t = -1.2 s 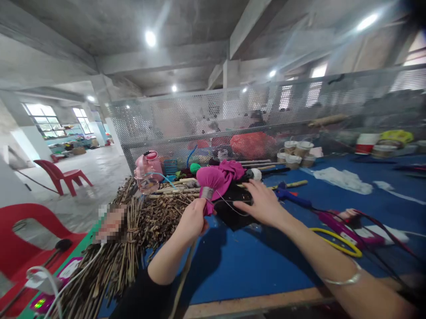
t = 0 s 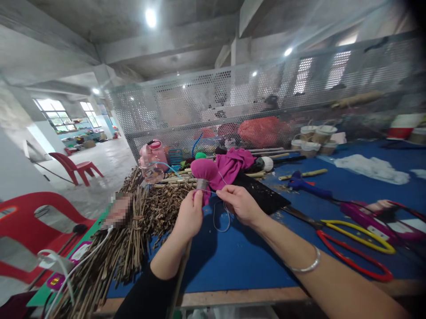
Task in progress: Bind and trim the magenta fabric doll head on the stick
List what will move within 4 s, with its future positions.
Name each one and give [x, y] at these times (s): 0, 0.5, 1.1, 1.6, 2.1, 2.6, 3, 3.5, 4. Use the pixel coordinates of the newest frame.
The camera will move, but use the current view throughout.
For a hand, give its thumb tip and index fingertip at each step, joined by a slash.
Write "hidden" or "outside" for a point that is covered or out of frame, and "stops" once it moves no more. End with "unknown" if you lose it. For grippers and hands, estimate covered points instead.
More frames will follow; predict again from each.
stick with magenta fabric doll head: [202, 190] [213, 196] [208, 194] [212, 200] [213, 196] [206, 193] [214, 197] [213, 196] [206, 191]
thin gray binding string: [222, 211] [227, 213] [223, 212] [227, 218] [229, 215] [222, 213] [226, 218] [226, 218] [221, 213]
left hand: [202, 190]/[204, 200] [214, 201]/[215, 212] [203, 187]/[212, 205] [209, 196]/[211, 218] [207, 193]/[215, 206] [204, 191]/[206, 207] [210, 203]/[215, 214] [212, 195]/[210, 209] [203, 190]/[204, 206]
right hand: [215, 191]/[225, 201] [221, 196]/[216, 194] [214, 196]/[218, 200] [218, 203]/[217, 201] [212, 197]/[219, 204] [215, 195]/[223, 198] [216, 199]/[215, 200] [211, 196]/[217, 202] [217, 195]/[224, 198]

